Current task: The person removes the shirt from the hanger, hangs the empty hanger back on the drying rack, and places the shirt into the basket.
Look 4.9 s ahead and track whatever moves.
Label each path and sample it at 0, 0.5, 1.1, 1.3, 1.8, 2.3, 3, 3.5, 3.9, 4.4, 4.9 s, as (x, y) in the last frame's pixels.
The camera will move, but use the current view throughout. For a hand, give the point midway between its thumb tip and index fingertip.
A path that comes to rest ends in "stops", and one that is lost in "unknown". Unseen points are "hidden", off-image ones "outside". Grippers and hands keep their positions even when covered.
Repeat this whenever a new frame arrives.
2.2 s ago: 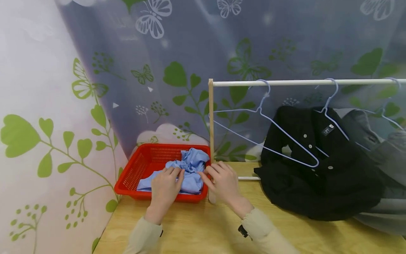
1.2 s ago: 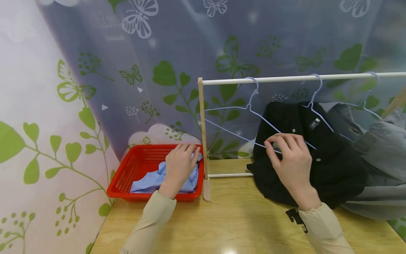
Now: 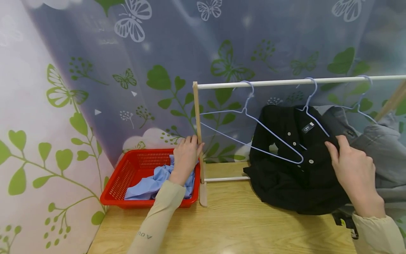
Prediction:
black polo shirt: (298, 166) (300, 161) (302, 157) (302, 159) (300, 171) (292, 188) (292, 190) (289, 192) (285, 192) (273, 193) (265, 194)
light blue wire hanger: (306, 123) (316, 119) (325, 117) (328, 122) (323, 143) (310, 172) (310, 182) (308, 187) (301, 190) (280, 188) (273, 183)
left hand: (200, 140) (201, 141) (201, 141) (201, 141) (201, 140) (201, 141) (201, 141) (201, 141) (201, 141) (201, 141) (206, 150)
right hand: (326, 141) (338, 137) (351, 138) (354, 144) (346, 164) (334, 188) (337, 199) (336, 205) (330, 208) (309, 202) (300, 191)

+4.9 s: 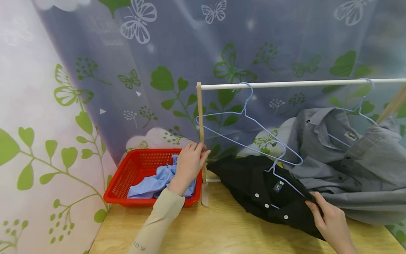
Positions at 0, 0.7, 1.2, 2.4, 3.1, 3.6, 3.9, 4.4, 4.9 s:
black polo shirt: (266, 193) (261, 193) (263, 194) (262, 199) (260, 203) (258, 203) (257, 202) (255, 203) (254, 204)
light blue wire hanger: (274, 184) (263, 177) (259, 174) (254, 177) (250, 179) (246, 179) (244, 178) (237, 182) (229, 188)
left hand: (208, 150) (211, 168) (210, 175) (194, 187) (189, 199) (191, 196) (195, 190) (202, 187) (205, 186)
right hand: (302, 193) (295, 184) (293, 178) (300, 182) (296, 180) (292, 179) (290, 177) (282, 180) (272, 181)

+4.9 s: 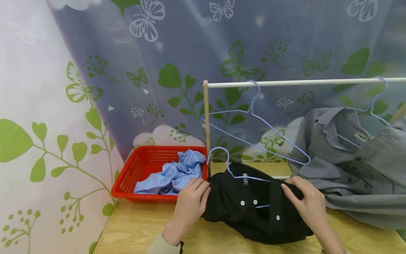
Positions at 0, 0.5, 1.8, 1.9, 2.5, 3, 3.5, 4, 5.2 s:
black polo shirt: (259, 203) (257, 203) (255, 203) (256, 203) (255, 202) (255, 204) (253, 209) (249, 209) (246, 213)
light blue wire hanger: (235, 186) (234, 187) (231, 183) (232, 183) (228, 182) (227, 183) (228, 187) (226, 183) (238, 193)
left hand: (210, 184) (211, 182) (207, 180) (207, 181) (203, 183) (200, 183) (200, 183) (199, 180) (206, 185)
right hand: (278, 181) (279, 181) (291, 172) (294, 171) (298, 171) (292, 172) unknown

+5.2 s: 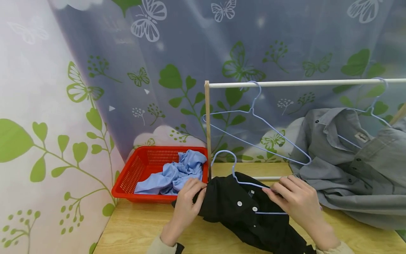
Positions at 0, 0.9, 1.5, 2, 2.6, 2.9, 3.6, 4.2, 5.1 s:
light blue wire hanger: (240, 193) (298, 172) (307, 155) (273, 130) (246, 118) (242, 125) (238, 124) stops
left hand: (207, 185) (187, 180) (192, 184) (199, 189) (201, 190) (201, 191) (209, 186) (231, 192) (229, 197)
right hand: (266, 188) (334, 172) (343, 162) (302, 135) (268, 123) (262, 130) (263, 146) (243, 193) (253, 218)

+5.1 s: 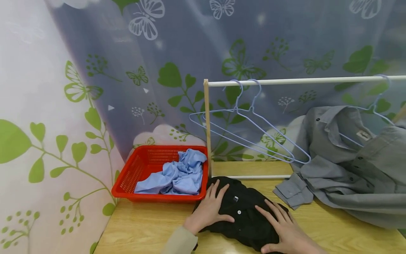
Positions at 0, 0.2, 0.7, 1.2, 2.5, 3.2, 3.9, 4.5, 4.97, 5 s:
black polo shirt: (242, 214) (243, 214) (240, 217) (241, 221) (167, 165) (165, 175) (169, 172) (169, 171) (162, 171) (162, 171)
left hand: (229, 197) (232, 201) (234, 211) (236, 214) (172, 155) (160, 168) (164, 167) (171, 172) (181, 167) (182, 167)
right hand: (254, 218) (252, 218) (245, 213) (249, 213) (185, 159) (176, 178) (184, 181) (185, 190) (199, 180) (201, 180)

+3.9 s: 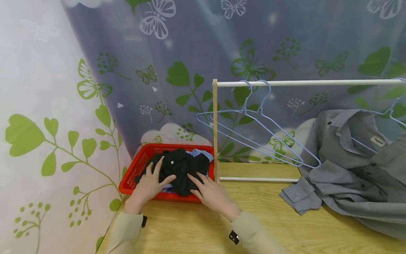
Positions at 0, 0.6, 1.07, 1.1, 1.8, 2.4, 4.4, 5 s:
gray button-up shirt: (358, 171) (358, 171) (358, 171) (358, 171) (358, 171) (358, 171) hidden (350, 188)
light blue wire hanger: (386, 128) (386, 128) (386, 128) (386, 128) (386, 128) (386, 128) hidden (353, 158)
left hand: (170, 165) (177, 170) (187, 166) (188, 166) (202, 160) (208, 147) (214, 143) (214, 143)
right hand: (190, 180) (190, 189) (204, 180) (206, 179) (261, 169) (356, 139) unknown

